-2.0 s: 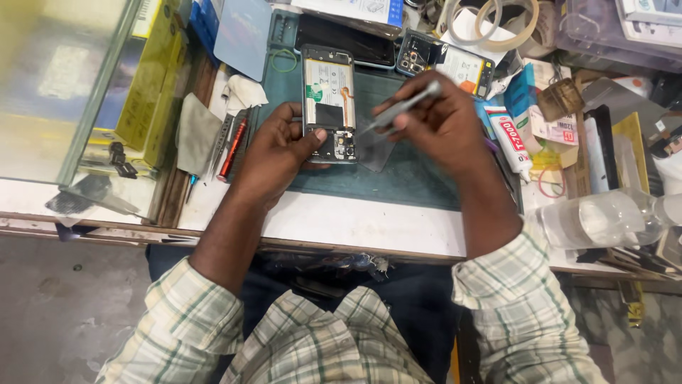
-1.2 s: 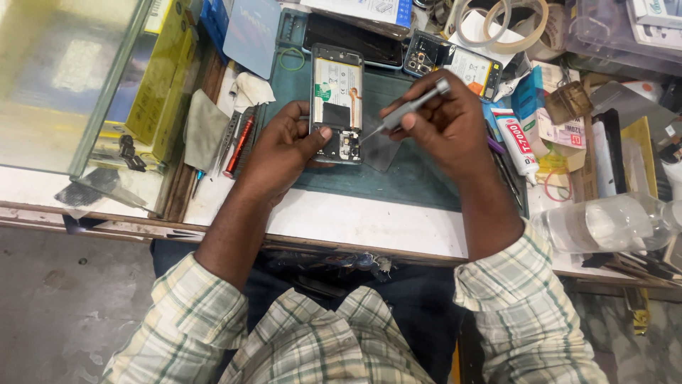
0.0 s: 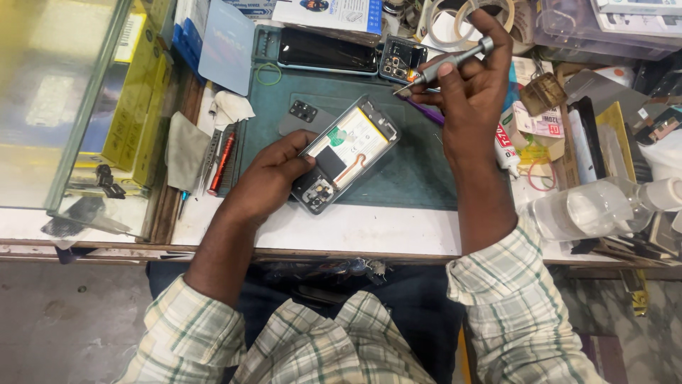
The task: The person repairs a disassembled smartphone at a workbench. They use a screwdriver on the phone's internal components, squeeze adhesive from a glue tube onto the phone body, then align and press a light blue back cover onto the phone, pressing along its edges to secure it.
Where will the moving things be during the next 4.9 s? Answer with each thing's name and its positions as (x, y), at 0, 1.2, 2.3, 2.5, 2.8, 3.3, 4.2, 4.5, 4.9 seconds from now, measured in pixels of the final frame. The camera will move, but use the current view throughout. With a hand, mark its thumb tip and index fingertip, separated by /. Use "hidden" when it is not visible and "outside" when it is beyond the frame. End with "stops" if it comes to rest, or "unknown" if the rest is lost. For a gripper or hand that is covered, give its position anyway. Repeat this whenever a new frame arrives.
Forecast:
silver precision screwdriver: (444, 66) (403, 101) (399, 103) (399, 103) (396, 109) (390, 115) stops
left hand: (313, 159)/(330, 150) (330, 161)/(323, 137) stops
right hand: (442, 61)/(479, 22) (398, 104)/(405, 62) (397, 110)/(400, 62) (391, 114)/(394, 64) (387, 132)/(387, 83) (381, 127)/(375, 79) (380, 135)/(383, 87) (386, 135)/(383, 87) (377, 137)/(380, 96)

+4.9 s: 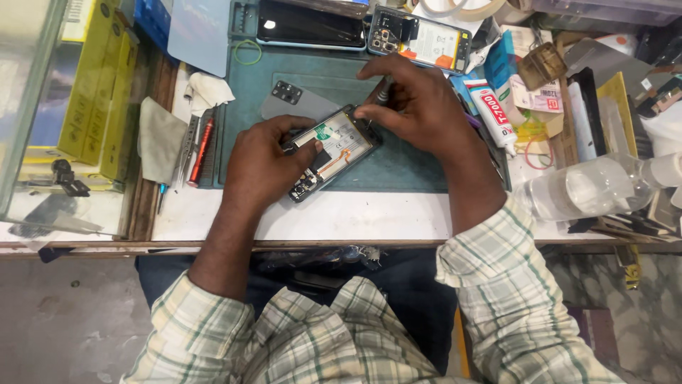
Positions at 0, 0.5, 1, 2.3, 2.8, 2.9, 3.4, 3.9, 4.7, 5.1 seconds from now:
opened smartphone with white battery: (330, 150) (331, 151) (331, 151) (317, 129) (227, 93) (218, 90) (216, 91) (255, 114) (285, 135) (305, 133)
silver precision screwdriver: (383, 96) (397, 65) (408, 100) hidden hidden hidden hidden hidden hidden hidden
small black SIM tray: (366, 109) (366, 109) (366, 109) (366, 109) (366, 109) (366, 109) (366, 109) (364, 106) (367, 92) (363, 86)
left hand: (315, 148)/(309, 125) (317, 150)/(308, 125) (322, 149)/(312, 121) (274, 115)/(282, 92) (187, 92)/(182, 80) (177, 97)/(164, 78) (176, 95)/(166, 76) (210, 92)/(219, 88) (273, 140)/(289, 129) (317, 143)/(326, 123)
right hand: (367, 118)/(368, 73) (379, 84)/(395, 21) (391, 107)/(406, 94) (366, 112)/(360, 106) (347, 137)/(356, 101) (346, 152)/(356, 102) (378, 110)/(376, 99) (373, 112)/(379, 103) (368, 96)/(377, 87) (372, 92)/(381, 82)

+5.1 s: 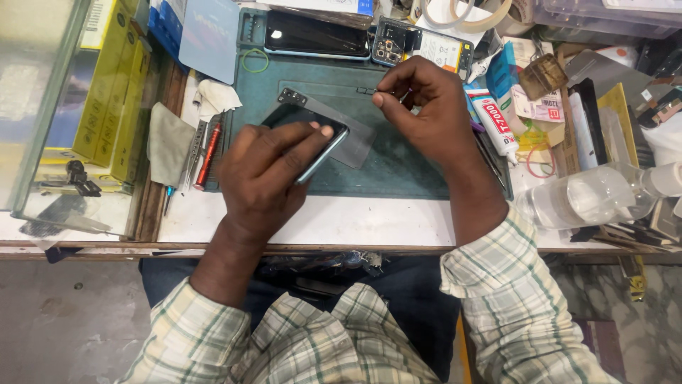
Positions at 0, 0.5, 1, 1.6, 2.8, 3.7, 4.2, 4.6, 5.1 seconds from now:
opened smartphone with white battery: (309, 137) (319, 162) (314, 150) (300, 143) (304, 147) (305, 148) (304, 154) (297, 156) (228, 143)
light blue back cover with gray inside: (339, 128) (339, 128) (339, 128) (339, 128) (339, 128) (339, 128) (339, 128) (339, 128) (318, 125)
small black SIM tray: (368, 92) (370, 91) (367, 101) (356, 128) (354, 139) (350, 142) hidden hidden hidden
left hand: (320, 147)/(330, 126) (345, 194)/(353, 123) (349, 164)/(335, 113) (327, 149)/(315, 101) (330, 171)/(327, 113) (336, 165)/(326, 115) (338, 157)/(330, 126) (319, 149)/(311, 116) (229, 153)/(221, 105)
right hand: (377, 98)/(385, 88) (379, 102)/(383, 80) (377, 112)/(376, 90) (363, 138)/(363, 116) (356, 154)/(357, 127) (359, 146)/(343, 119) (352, 152)/(344, 133) (350, 118)/(347, 102) (333, 162)/(349, 118)

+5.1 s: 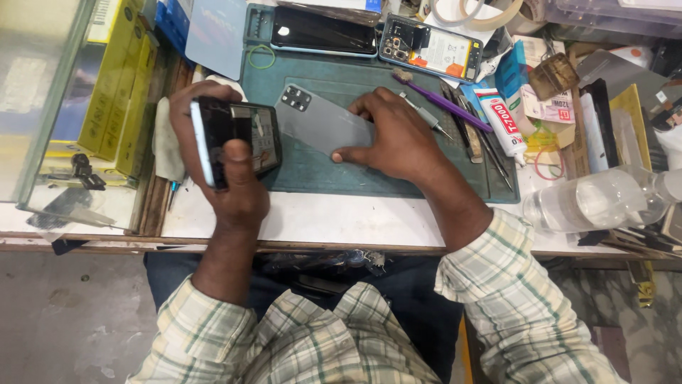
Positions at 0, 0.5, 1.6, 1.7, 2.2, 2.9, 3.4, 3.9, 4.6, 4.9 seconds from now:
opened smartphone with white battery: (234, 141) (273, 133) (284, 132) (282, 131) (321, 135) (329, 141) (332, 140) (341, 153) (334, 153) (333, 153)
light blue back cover with gray inside: (325, 124) (306, 108) (295, 128) (292, 127) (324, 129) (329, 136) (332, 136) (341, 149) (333, 106) (330, 100)
left hand: (235, 150)/(228, 102) (170, 140)/(253, 90) (277, 111)/(279, 85) (270, 108)/(276, 83) (296, 128)/(267, 84) (296, 142)/(275, 109) (308, 151)/(283, 109) (322, 186)/(300, 120) (309, 154)/(266, 81) (309, 152)/(259, 84)
right hand: (338, 161)/(356, 117) (348, 122)/(357, 118) (309, 199)/(298, 121) (309, 194)/(296, 116) (351, 170)/(332, 111) (362, 163)/(350, 122) (361, 162)/(348, 121) (376, 180)/(355, 135) (371, 111)/(371, 74) (395, 89)/(400, 56)

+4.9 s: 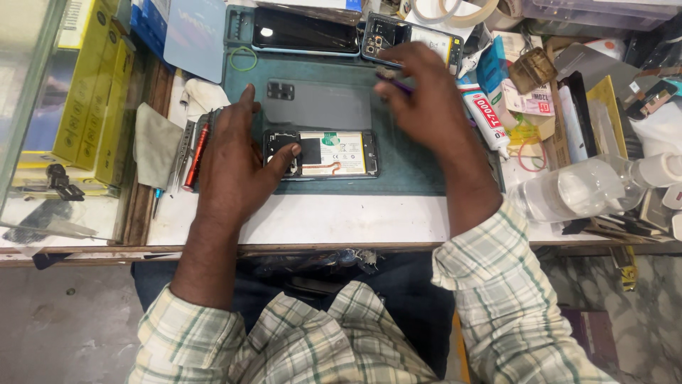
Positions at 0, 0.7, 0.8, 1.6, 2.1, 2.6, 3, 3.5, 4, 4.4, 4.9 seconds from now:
opened smartphone with white battery: (321, 154) (315, 155) (313, 156) (303, 158) stops
crumpled T-7000 glue tube: hidden (467, 66) (469, 62) (471, 46) (323, 102) (312, 132) (300, 127) (298, 132) (280, 127) (282, 119) (312, 117)
small white glue cap: hidden hidden hidden hidden hidden hidden hidden hidden (331, 120) (333, 113) (336, 105)
left hand: (296, 154)/(243, 87) (301, 157)/(258, 90) (300, 155)/(258, 88) (297, 147)/(256, 87) (319, 154)/(282, 101) (295, 138)/(279, 143) (275, 122)/(263, 148) (273, 126)/(258, 145) (253, 114)/(267, 133) (254, 120)/(265, 91) (294, 150)/(284, 128)
right hand: (380, 88)/(384, 54) (444, 66)/(473, 50) (454, 69)/(473, 48) (464, 55)/(476, 35) (356, 92)/(360, 80) (350, 98)/(345, 127) (345, 116)/(347, 122) (344, 105)/(354, 145) (329, 130)/(324, 115) (333, 122)/(330, 108) (337, 113)/(334, 100)

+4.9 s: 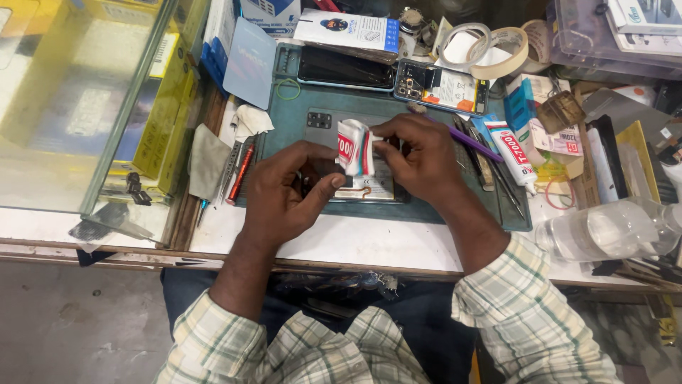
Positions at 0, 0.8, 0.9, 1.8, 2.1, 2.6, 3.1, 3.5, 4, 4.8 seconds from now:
crumpled T-7000 glue tube: (355, 147) (344, 147) (344, 146) (328, 172) (321, 156) (334, 149) (362, 153) (363, 142) (354, 144) (361, 148)
small white glue cap: (377, 139) (387, 139) (380, 143) (377, 153) (393, 133) hidden hidden hidden hidden hidden
left hand: (340, 177)/(333, 157) (360, 216)/(330, 180) (356, 205)/(337, 180) (311, 143)/(310, 162) (306, 144)/(298, 157) (322, 152)/(313, 152) (348, 171)/(340, 164) (344, 160)/(317, 134) (339, 162)/(323, 173) (347, 171)/(333, 181)
right hand: (378, 145)/(376, 134) (381, 147)/(387, 142) (376, 155)/(380, 150) (377, 160)/(373, 146) (395, 140)/(396, 129) (377, 144)/(379, 120) (366, 158)/(365, 157) (361, 162)/(356, 159) (350, 183)/(348, 166) (362, 158)/(353, 160)

